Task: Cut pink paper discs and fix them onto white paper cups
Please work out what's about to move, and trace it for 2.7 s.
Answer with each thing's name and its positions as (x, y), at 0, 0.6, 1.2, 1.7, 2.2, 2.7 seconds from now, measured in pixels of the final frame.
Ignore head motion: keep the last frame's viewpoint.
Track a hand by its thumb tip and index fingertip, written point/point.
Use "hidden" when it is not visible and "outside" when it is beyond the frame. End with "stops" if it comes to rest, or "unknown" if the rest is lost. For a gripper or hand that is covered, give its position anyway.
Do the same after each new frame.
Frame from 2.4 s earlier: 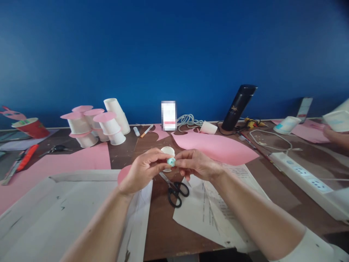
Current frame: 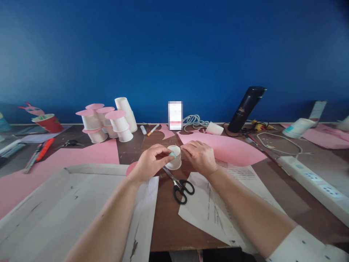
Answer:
small teal tape roll: (172, 155) (173, 155) (164, 144) (164, 150) (169, 146) (178, 155)
left hand: (174, 156)/(174, 154) (174, 157)/(174, 155) (165, 145)/(164, 145) (166, 148)/(164, 151) (170, 150)/(168, 143) (177, 157)/(181, 150)
right hand: (184, 149)/(183, 152) (184, 147)/(183, 147) (190, 141)/(190, 144) (185, 145)/(185, 148) (191, 143)/(187, 143) (180, 155)/(176, 153)

